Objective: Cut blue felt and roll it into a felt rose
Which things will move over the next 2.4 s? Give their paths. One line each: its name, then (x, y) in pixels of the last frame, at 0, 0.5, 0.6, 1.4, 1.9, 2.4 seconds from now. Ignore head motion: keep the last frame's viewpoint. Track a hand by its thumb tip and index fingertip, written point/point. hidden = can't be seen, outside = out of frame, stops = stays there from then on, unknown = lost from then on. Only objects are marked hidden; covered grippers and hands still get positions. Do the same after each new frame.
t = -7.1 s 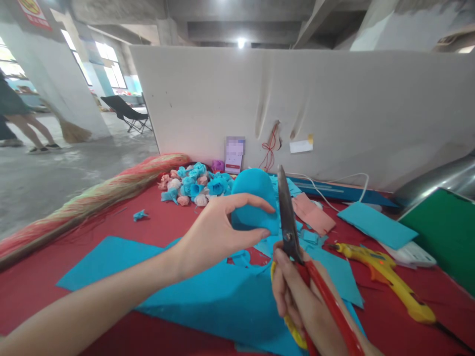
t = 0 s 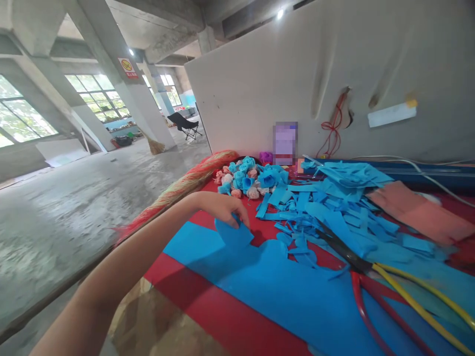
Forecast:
rounded blue felt petal piece: (234, 233) (247, 245) (256, 248) (349, 258) (355, 248) (326, 198)
left hand: (247, 231)/(252, 231) (250, 237)/(269, 232) (260, 240)/(278, 233) (357, 250)/(358, 261) (365, 265)/(385, 318) (333, 219)/(344, 254)

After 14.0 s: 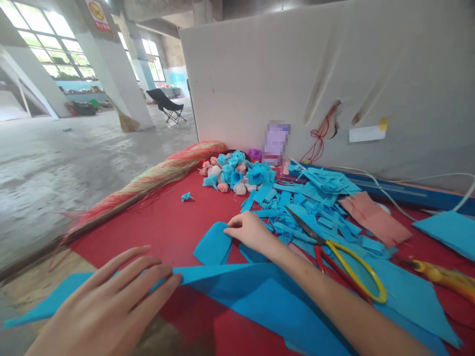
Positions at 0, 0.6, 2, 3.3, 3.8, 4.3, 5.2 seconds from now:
rounded blue felt petal piece: (214, 244) (222, 230) (227, 233) (233, 254) (240, 313) (233, 309) (225, 294)
long blue felt sheet: hidden (239, 281) (256, 281) stops
right hand: (222, 229)/(224, 229) (223, 228)/(226, 225) (230, 231)/(229, 226) (244, 255)/(245, 260) (286, 348)/outside (244, 231)/(244, 222) (226, 153)/(225, 151)

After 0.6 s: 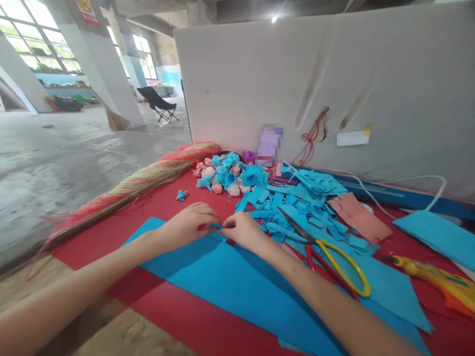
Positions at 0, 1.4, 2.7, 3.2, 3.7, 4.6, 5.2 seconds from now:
rounded blue felt petal piece: (217, 231) (222, 234) (229, 255) (235, 313) (228, 310) (220, 295) (247, 294)
long blue felt sheet: (234, 282) (251, 281) stops
rolled blue felt rose: hidden hidden hidden hidden hidden (227, 158) (365, 182)
left hand: (217, 228)/(221, 227) (217, 230)/(216, 234) (229, 242)/(226, 240) (241, 301)/(238, 294) (239, 301)/(239, 294) (227, 300)/(234, 291) (257, 289)/(245, 284)
right hand: (218, 229)/(220, 226) (225, 232)/(225, 228) (239, 256)/(240, 261) (280, 345)/outside (239, 232)/(240, 223) (221, 155)/(221, 153) (364, 193)/(357, 191)

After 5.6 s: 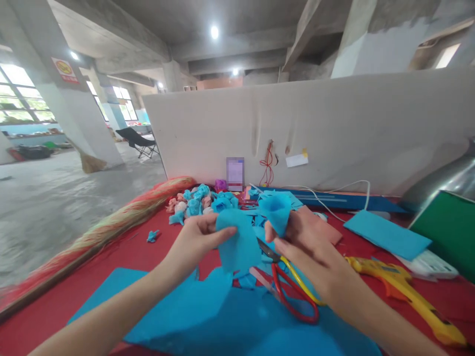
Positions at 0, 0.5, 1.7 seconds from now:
rounded blue felt petal piece: (237, 240) (250, 207) (249, 209)
rolled blue felt rose: (275, 212) (264, 236) (269, 224)
left hand: (240, 227)/(235, 232) (248, 214)/(256, 228) (261, 252)/(267, 231)
right hand: (274, 232)/(267, 236) (257, 248)/(243, 245) (259, 243)/(250, 250)

